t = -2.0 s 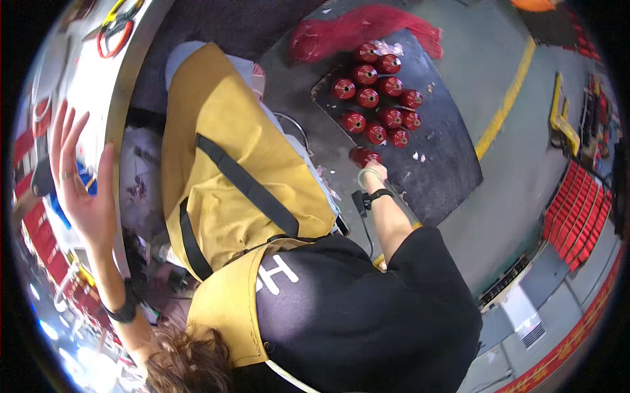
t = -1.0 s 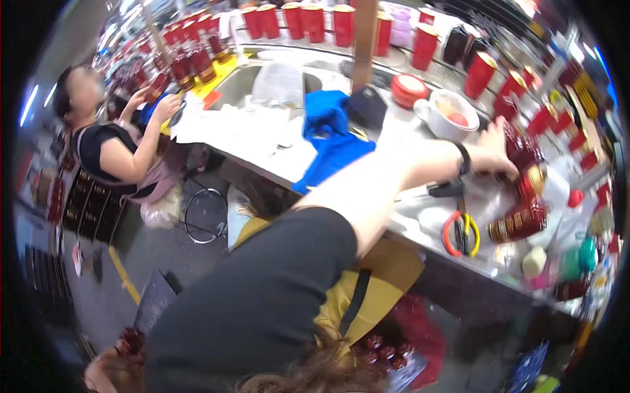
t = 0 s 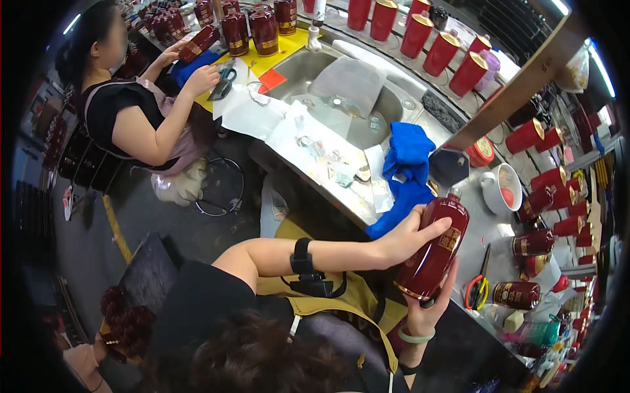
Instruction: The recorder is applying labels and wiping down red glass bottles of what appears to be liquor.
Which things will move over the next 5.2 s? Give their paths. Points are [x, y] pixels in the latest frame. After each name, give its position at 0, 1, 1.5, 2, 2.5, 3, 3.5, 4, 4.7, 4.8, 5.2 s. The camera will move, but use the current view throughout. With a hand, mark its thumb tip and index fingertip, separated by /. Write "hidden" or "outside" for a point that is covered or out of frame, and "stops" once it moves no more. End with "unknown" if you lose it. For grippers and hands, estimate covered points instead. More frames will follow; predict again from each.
red glass liquor bottle: [433, 248] [417, 229] [408, 227] [414, 239] [441, 219] [442, 201] [440, 200] [438, 205] [441, 208] [438, 199] [441, 208]
small black squeegee with green edge: hidden hidden hidden hidden [439, 268] [440, 245] [431, 247] hidden hidden hidden hidden
left hand: [449, 220]/[441, 212] [419, 226]/[401, 195] [402, 222]/[384, 188] [419, 233]/[406, 202] [456, 209]/[437, 189] [457, 191]/[444, 175] [418, 239]/[423, 184] [409, 242]/[421, 200] [414, 239]/[420, 197] [411, 234]/[416, 191] [415, 237]/[421, 199]
right hand: [405, 288]/[456, 258] [393, 283]/[442, 243] [386, 283]/[432, 243] [383, 289]/[434, 252] [412, 260]/[459, 228] [415, 239]/[458, 208] [417, 239]/[452, 216] [421, 244]/[450, 217] [419, 240]/[448, 217] [416, 235]/[447, 212] [420, 243]/[449, 219]

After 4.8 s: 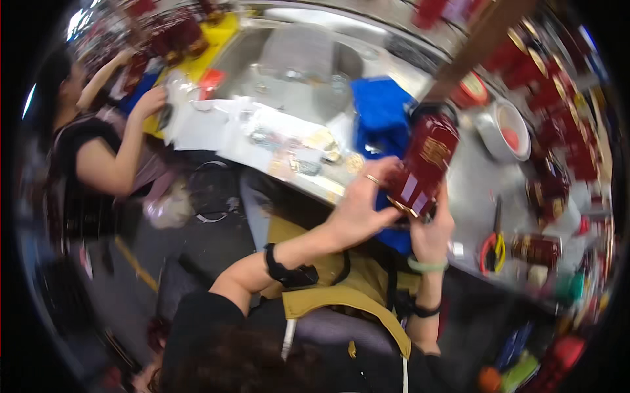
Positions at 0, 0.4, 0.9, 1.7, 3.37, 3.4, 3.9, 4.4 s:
small black squeegee with green edge: hidden hidden hidden hidden [421, 215] [421, 215] [429, 223] [432, 232]
left hand: [401, 211]/[396, 160] [406, 213]/[404, 167] [404, 212]/[401, 165] [405, 211]/[400, 163] [388, 217]/[388, 148] [389, 216]/[391, 151] [392, 205]/[398, 153] [398, 208]/[398, 152]
right hand: [410, 207]/[440, 173] [416, 214]/[445, 181] [416, 211]/[445, 178] [419, 211]/[443, 178] [409, 210]/[441, 178] [411, 210]/[442, 177] [407, 214]/[446, 183] [406, 218]/[441, 190]

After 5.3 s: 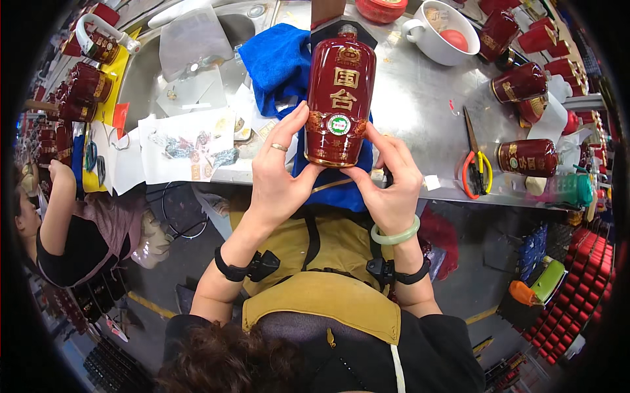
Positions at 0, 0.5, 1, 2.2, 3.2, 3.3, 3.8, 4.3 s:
scissors with orange and yellow handles: [474, 159] [474, 159] [474, 159] [476, 155] [468, 178] [442, 186] [318, 193] [307, 178]
small black squeegee with green edge: [387, 176] [433, 128] [431, 155] [443, 154] stops
small gold character decal: [199, 169] [199, 169] [199, 169] [199, 169] [211, 167] [211, 172] [256, 191] [240, 188]
right hand: [350, 169]/[369, 125] [429, 125]/[437, 83] [439, 144]/[433, 136] [469, 163]/[482, 154] [458, 200]/[450, 175] [437, 220]/[418, 184] [283, 224]/[294, 207] [260, 206]/[283, 183]

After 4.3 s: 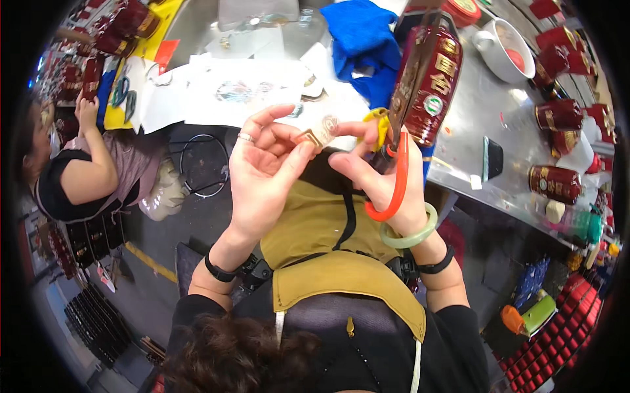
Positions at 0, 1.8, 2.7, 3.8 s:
scissors with orange and yellow handles: [393, 142] [330, 190] [472, 145] [486, 153]
small black squeegee with green edge: [493, 159] [493, 159] [493, 159] [488, 84]
small gold character decal: [313, 139] [246, 115] [281, 99] [445, 64]
left hand: [306, 148]/[288, 103] [245, 116]/[241, 92] [271, 105]/[267, 98] [430, 72]/[416, 30]
right hand: [338, 160]/[365, 142] [327, 218]/[343, 221] [466, 155]/[481, 157] [446, 68]/[459, 56]

